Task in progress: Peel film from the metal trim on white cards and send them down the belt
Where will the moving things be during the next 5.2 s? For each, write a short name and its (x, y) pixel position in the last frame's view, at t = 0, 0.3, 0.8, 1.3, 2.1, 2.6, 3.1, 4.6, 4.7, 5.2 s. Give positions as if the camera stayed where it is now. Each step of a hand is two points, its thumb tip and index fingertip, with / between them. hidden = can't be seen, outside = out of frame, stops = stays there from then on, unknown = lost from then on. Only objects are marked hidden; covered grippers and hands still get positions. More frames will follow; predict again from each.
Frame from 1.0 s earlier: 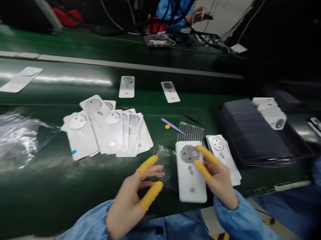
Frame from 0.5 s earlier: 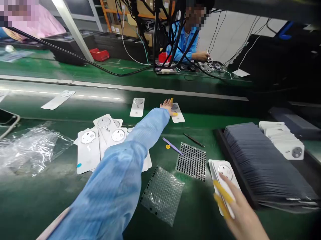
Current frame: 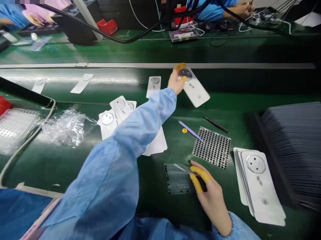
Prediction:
white phone back card with metal trim: (193, 87) (139, 184) (146, 212) (147, 196) (151, 197) (124, 199) (142, 198) (152, 205) (153, 203) (156, 196)
clear plastic sheet with black dot stickers: (181, 179) (190, 186) (169, 177) (174, 167) (176, 171) (172, 171) (172, 171) (175, 169) (175, 169) (173, 161)
left hand: (182, 81)/(184, 65) (152, 159)/(157, 156) (165, 186)/(169, 181) (169, 188)/(170, 184) (165, 182)/(170, 181) (143, 182)/(138, 158) (159, 190)/(161, 186) (167, 191)/(170, 186) (168, 192)/(171, 187) (166, 184)/(172, 182)
right hand: (194, 177)/(192, 167) (198, 174)/(196, 162) (171, 187)/(163, 181) (171, 188)/(165, 188) (168, 181)/(163, 179) (173, 178)/(171, 177) (171, 198)/(166, 190) (186, 160)/(175, 155) (186, 159)/(175, 155) (172, 187)/(166, 185)

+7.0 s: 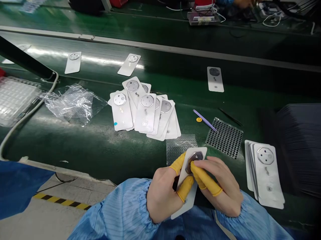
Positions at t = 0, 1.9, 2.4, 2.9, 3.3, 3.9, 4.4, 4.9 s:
white phone back card with metal trim: (189, 183) (268, 175) (267, 171) stops
white phone back card with metal trim: (215, 79) (215, 79) (219, 80) (223, 81) (227, 82) (136, 145) (165, 194) (166, 190)
clear plastic sheet with black dot stickers: (181, 148) (181, 148) hidden hidden hidden (185, 159) (174, 149) (175, 150)
left hand: (192, 179)/(194, 176) (233, 94)/(234, 81) unknown
right hand: (203, 176)/(195, 164) (287, 163)/(288, 150) outside unknown

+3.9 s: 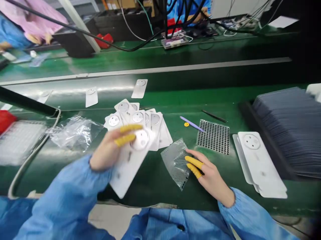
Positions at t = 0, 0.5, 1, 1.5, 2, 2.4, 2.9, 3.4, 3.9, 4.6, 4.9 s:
white phone back card with metal trim: (131, 159) (167, 203) (167, 199) (167, 193) (144, 203) (177, 193) (177, 189) (142, 170) (163, 168) (168, 177) (161, 175)
clear plastic sheet with black dot stickers: (178, 163) (165, 155) (165, 156) (163, 156) (165, 150) (165, 150) (165, 150) (169, 166) (178, 177) (180, 166) (168, 151)
left hand: (140, 131)/(144, 124) (174, 178)/(176, 176) (174, 175)/(177, 175) (176, 175)/(179, 177) (138, 184)/(116, 161) (162, 180)/(157, 155) (165, 181)/(160, 160) (136, 161)/(134, 148) (172, 169)/(173, 163) (173, 169)/(175, 168) (163, 166)/(167, 162)
right hand: (192, 165)/(186, 157) (181, 163)/(174, 157) (179, 179)/(171, 172) (179, 171)/(174, 167) (181, 163)/(176, 159) (182, 186)/(167, 177) (178, 191)/(167, 178) (193, 167)/(183, 157) (196, 162)/(181, 164) (178, 168)/(172, 163) (178, 161)/(175, 160)

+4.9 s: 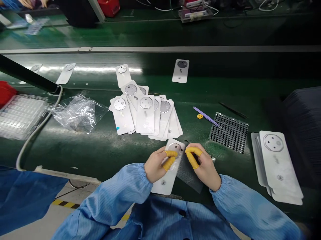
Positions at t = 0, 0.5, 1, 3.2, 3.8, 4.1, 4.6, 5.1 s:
white phone back card with metal trim: (168, 167) (186, 184) (190, 187) (285, 162) stops
white phone back card with metal trim: (181, 71) (181, 71) (181, 71) (172, 159) (182, 188) (183, 182) (181, 179) (160, 165)
clear plastic sheet with black dot stickers: (193, 170) (193, 170) (193, 170) (223, 166) (199, 157) (199, 155) (200, 162) (185, 146)
left hand: (172, 159)/(177, 154) (188, 180)/(189, 173) (192, 182)/(192, 179) (179, 127)/(181, 131) (189, 164)/(191, 164) (187, 167)/(189, 168) (188, 166)/(188, 167) (158, 155)/(134, 131)
right hand: (189, 156)/(186, 154) (195, 170)/(188, 159) (195, 184)/(190, 166) (233, 152)/(231, 140) (193, 167)/(185, 159) (192, 165)/(184, 159) (188, 165)/(184, 161) (198, 160)/(195, 157)

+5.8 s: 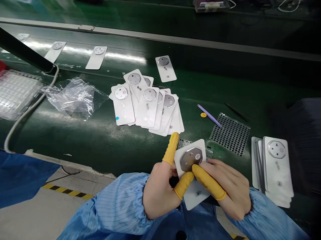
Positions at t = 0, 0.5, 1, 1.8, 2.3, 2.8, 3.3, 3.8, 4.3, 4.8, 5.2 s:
white phone back card with metal trim: (194, 174) (195, 171) (198, 171) (189, 163) (157, 154) (175, 175) (177, 172) (160, 154) (194, 173) (193, 179) (275, 175)
clear plastic sheet with black dot stickers: (187, 144) (187, 144) (187, 144) (187, 144) (194, 162) (207, 167) (208, 152) (212, 153) stops
left hand: (193, 179)/(186, 156) (195, 176)/(193, 157) (195, 181)/(195, 165) (192, 161)/(180, 134) (158, 145)/(137, 123) (186, 158)/(187, 156) (185, 160)/(188, 157) (160, 151)/(141, 119) (196, 171)/(189, 178) (197, 174)/(188, 172) (206, 159)/(212, 139)
right hand: (209, 184)/(195, 174) (204, 183)/(196, 175) (204, 180)/(199, 172) (189, 174)/(189, 153) (207, 159)/(202, 154) (207, 153)/(196, 147) (189, 159)/(187, 154) (200, 151)/(200, 147) (207, 171)/(205, 159) (201, 176)/(189, 161) (264, 164)/(270, 146)

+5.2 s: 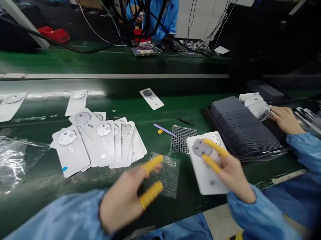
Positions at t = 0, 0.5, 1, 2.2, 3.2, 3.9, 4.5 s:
white phone back card with metal trim: (209, 164) (219, 155) stops
white phone back card with metal trim: (151, 99) (155, 98) (140, 94) (143, 202) (147, 193) (147, 189) (147, 189)
clear plastic sheet with black dot stickers: (163, 175) (163, 175) (159, 171) (154, 172) (156, 168) stops
left hand: (157, 176)/(160, 155) (153, 99)/(146, 86) (129, 90)/(128, 79) (149, 183)/(152, 181) (143, 194)/(143, 190) (145, 195)/(142, 182) (144, 195)/(141, 183)

